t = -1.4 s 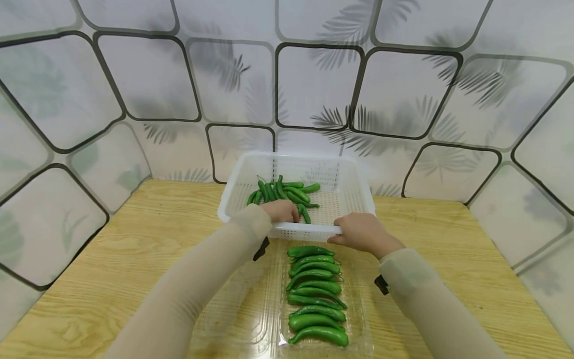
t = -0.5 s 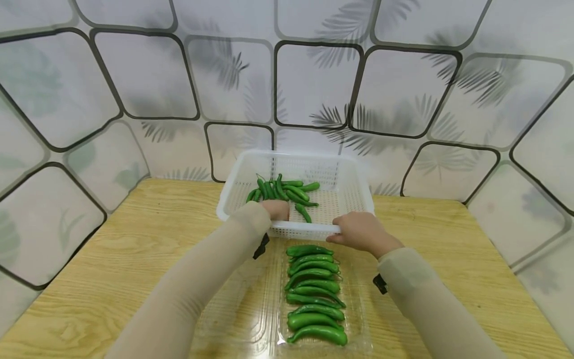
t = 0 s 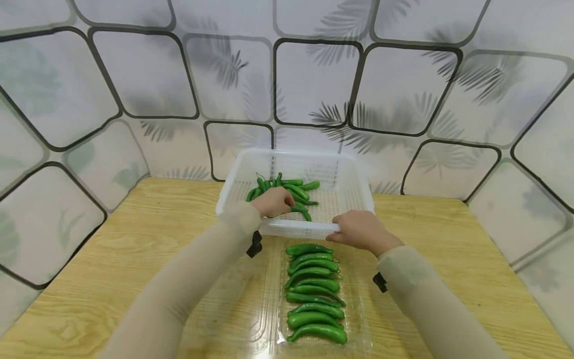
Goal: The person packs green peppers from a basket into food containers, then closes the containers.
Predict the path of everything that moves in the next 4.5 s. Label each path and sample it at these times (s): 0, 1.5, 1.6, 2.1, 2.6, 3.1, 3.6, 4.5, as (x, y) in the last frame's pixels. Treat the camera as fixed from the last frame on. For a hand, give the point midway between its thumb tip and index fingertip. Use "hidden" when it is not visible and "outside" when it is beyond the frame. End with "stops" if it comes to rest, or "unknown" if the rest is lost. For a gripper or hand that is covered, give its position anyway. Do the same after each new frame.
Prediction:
green pepper: (297, 210) (331, 266) (330, 272) (326, 279) (324, 280) (315, 281) stops
left hand: (293, 207) (321, 266) (319, 271) (311, 279) (310, 281) (315, 269) (310, 234) (310, 218)

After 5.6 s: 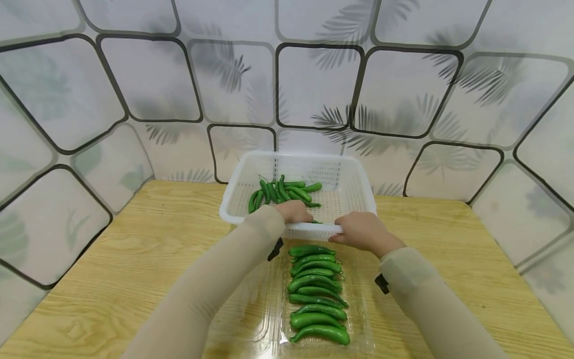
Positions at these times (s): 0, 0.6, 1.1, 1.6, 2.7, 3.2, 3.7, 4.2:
slender green pepper: (312, 220) (312, 205) (320, 236) (329, 267) (328, 285) (325, 287) (315, 286) (315, 286)
left hand: (310, 221) (307, 201) (317, 237) (321, 272) (318, 288) (315, 291) (312, 258) (278, 213)

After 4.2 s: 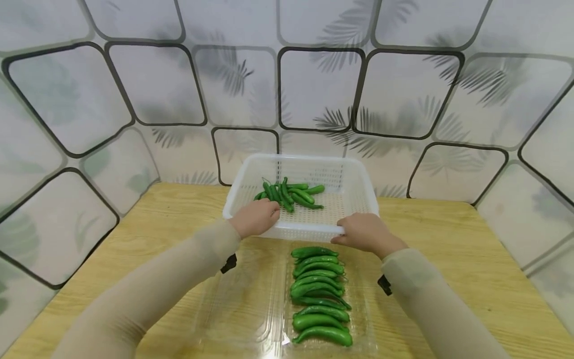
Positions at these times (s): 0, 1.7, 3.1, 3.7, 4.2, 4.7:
left hand: (281, 213) (271, 219) (269, 216) (276, 206) (280, 218) (277, 213)

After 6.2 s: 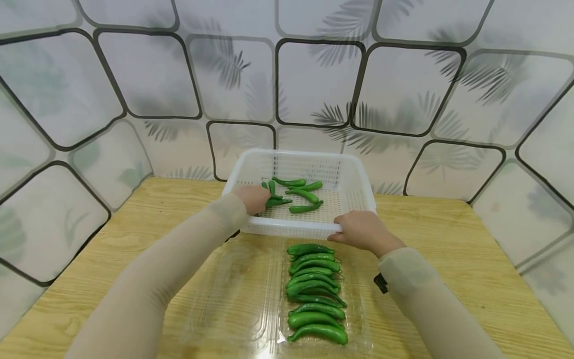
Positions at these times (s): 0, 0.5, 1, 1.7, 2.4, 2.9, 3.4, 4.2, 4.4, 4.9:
bunch of dark green peppers: (278, 201) (284, 198) (286, 195) (286, 191) (289, 194) (299, 203) (307, 218) (316, 236) (319, 244) (326, 271)
left hand: (265, 207) (275, 198) (278, 195) (277, 192) (279, 194) (286, 202) (293, 217) (301, 237) (303, 245) (310, 267)

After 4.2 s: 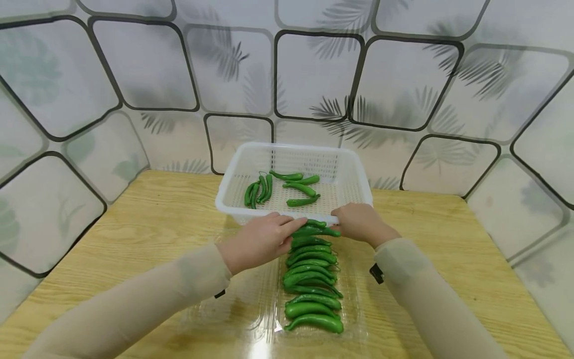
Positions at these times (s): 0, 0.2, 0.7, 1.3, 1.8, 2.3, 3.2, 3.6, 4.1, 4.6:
bunch of dark green peppers: (314, 228) (317, 237) (324, 263) (325, 281) (323, 287) (323, 290) (314, 288) stops
left hand: (299, 229) (302, 237) (308, 259) (309, 277) (306, 284) (304, 290) (301, 242) (304, 219) (302, 177) (299, 199)

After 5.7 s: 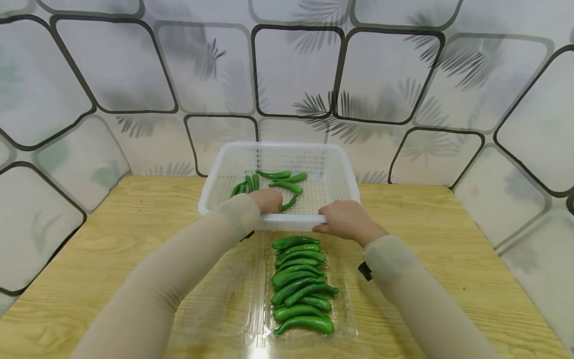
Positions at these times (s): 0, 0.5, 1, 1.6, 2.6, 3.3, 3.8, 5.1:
curved green pepper: (289, 204) (269, 204) (259, 196) (258, 191) (272, 203) (286, 232) (288, 265) (305, 300)
left hand: (276, 209) (263, 210) (247, 203) (247, 196) (260, 210) (271, 236) (277, 267) (283, 309)

